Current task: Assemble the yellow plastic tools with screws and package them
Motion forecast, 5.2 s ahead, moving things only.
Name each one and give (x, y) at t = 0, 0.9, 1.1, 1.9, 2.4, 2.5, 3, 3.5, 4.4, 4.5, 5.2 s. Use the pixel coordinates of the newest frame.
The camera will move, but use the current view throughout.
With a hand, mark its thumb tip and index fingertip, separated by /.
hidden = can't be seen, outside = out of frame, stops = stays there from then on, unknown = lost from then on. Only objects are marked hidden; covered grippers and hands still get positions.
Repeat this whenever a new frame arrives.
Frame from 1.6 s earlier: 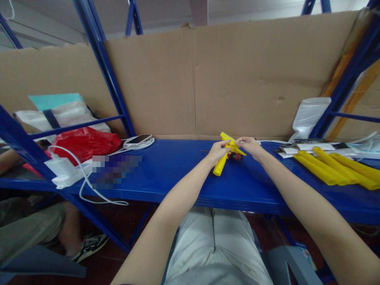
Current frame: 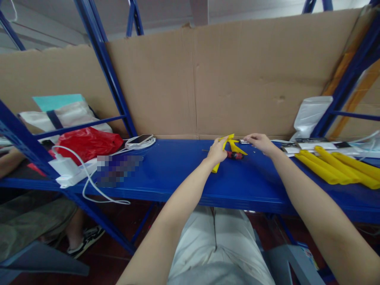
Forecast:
yellow plastic T-shaped scraper: (223, 149) (222, 154) (222, 154) (223, 154) (223, 154) (223, 154) (225, 155) (226, 156) (226, 155) (224, 154) (216, 153)
red and black screwdriver: (233, 155) (233, 155) (233, 155) (233, 155) (233, 155) (233, 155) (233, 155) (233, 155) (233, 155) (233, 155) (232, 143)
left hand: (223, 151)/(228, 136) (228, 149)/(224, 136) (228, 149)/(224, 136) (229, 149)/(225, 137) (229, 149)/(226, 137) (230, 149)/(226, 137) (233, 150)/(231, 138) (234, 154)/(234, 140) (235, 150)/(234, 136) (232, 148)/(229, 136) (219, 147)/(213, 138)
right hand: (246, 140)/(244, 142) (257, 153)/(253, 154) (256, 152)/(252, 153) (255, 151)/(251, 152) (255, 151)/(252, 153) (255, 151)/(252, 154) (242, 140)/(244, 139) (236, 141)/(240, 138) (237, 138)/(238, 137) (237, 140)/(238, 139) (237, 142)/(242, 142)

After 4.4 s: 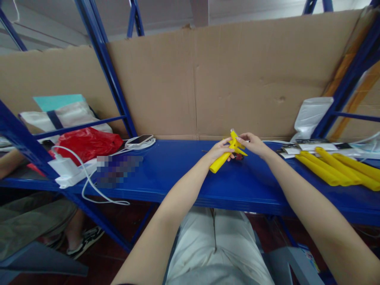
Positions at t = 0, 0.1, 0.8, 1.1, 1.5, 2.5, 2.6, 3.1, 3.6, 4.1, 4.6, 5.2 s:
yellow plastic T-shaped scraper: (226, 155) (224, 154) (216, 154) (216, 157) stops
red and black screwdriver: (237, 157) (237, 157) (232, 144) (243, 136) (246, 131) (246, 131) (245, 131) (243, 133) (243, 131) (244, 131) (245, 133) (243, 131)
left hand: (235, 151)/(234, 137) (231, 149)/(229, 137) (219, 148)/(212, 138) (220, 149)/(217, 142) (223, 143)/(223, 145) (223, 149)/(222, 144) (222, 149)/(222, 144) (222, 147)/(221, 145) (222, 147)/(220, 145) (223, 148)/(220, 144) (220, 152)/(218, 143) (219, 152)/(217, 143)
right hand: (236, 139)/(237, 138) (237, 141)/(238, 140) (237, 142)/(242, 142) (249, 125)/(254, 127) (260, 118)/(263, 123) (258, 120)/(262, 123) (257, 121)/(261, 123) (253, 126)/(256, 122) (257, 120)/(258, 125) (260, 118)/(258, 124) (259, 118)/(261, 126) (257, 119)/(260, 127)

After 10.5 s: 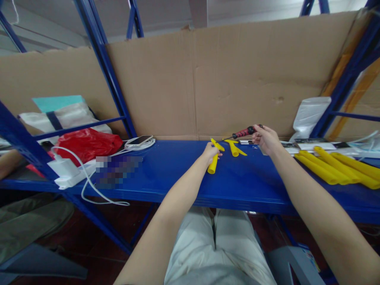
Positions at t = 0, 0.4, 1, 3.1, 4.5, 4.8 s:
red and black screwdriver: (243, 132) (244, 134) (245, 132) (250, 157) stops
right hand: (252, 123)/(254, 128) (251, 124)/(257, 130) (254, 121)/(261, 128) (261, 148)/(264, 150) unknown

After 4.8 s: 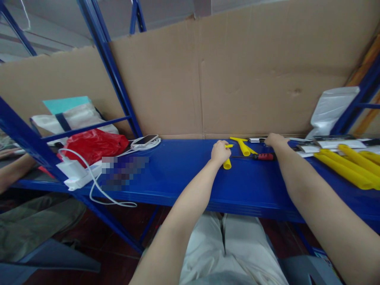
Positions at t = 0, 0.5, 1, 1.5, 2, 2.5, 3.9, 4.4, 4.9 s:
yellow plastic T-shaped scraper: (227, 159) (227, 159) (227, 159) (227, 158) (224, 159) (221, 152) (250, 152) (250, 157) (239, 150)
black and white packaging card: (259, 140) (258, 139) (255, 129) (241, 138) (240, 146) (241, 139) (236, 139) (235, 149) (227, 148)
left hand: (225, 149)/(229, 144) (226, 149)/(229, 144) (224, 148)/(227, 143) (226, 151)/(223, 147) (228, 154)/(224, 148) (223, 147)/(222, 144) (225, 128)/(230, 133) (231, 144)/(230, 138) (221, 143)/(220, 137)
right hand: (264, 141)/(268, 139) (263, 139)/(269, 137) (261, 125)/(264, 121) (251, 141)/(251, 140) (249, 145)/(248, 145) (250, 139)/(249, 139) (245, 136)/(245, 137) (241, 142)/(239, 141) (234, 153)/(228, 143)

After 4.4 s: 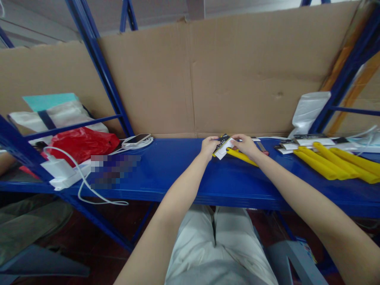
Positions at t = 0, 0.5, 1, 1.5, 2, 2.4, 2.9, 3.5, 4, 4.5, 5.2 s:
yellow plastic T-shaped scraper: (236, 154) (227, 148) (235, 149) (337, 132) (331, 155) stops
black and white packaging card: (223, 146) (216, 146) (224, 140) (317, 123) (311, 141) stops
yellow plastic T-shaped scraper: (231, 146) (231, 146) (231, 146) (231, 146) (231, 146) (231, 146) (230, 144) (224, 143) (219, 142) (225, 138) (231, 140)
left hand: (221, 143)/(220, 137) (212, 142)/(211, 136) (214, 140)/(214, 138) (213, 143)/(214, 140) (216, 145)/(217, 141) (216, 145)/(217, 141) (216, 145)/(218, 141) (223, 151)/(223, 146) (218, 145)/(217, 145) (217, 138)/(220, 137) (225, 150)/(225, 145)
right hand: (230, 141)/(229, 139) (224, 152)/(218, 142) (234, 146)/(229, 145) (325, 136)/(318, 133) (326, 148)/(319, 145) (300, 136)/(300, 137) (232, 148)/(229, 143) (229, 147)/(222, 147) (229, 145)/(224, 140) (244, 134)/(241, 133) (248, 132)/(248, 129)

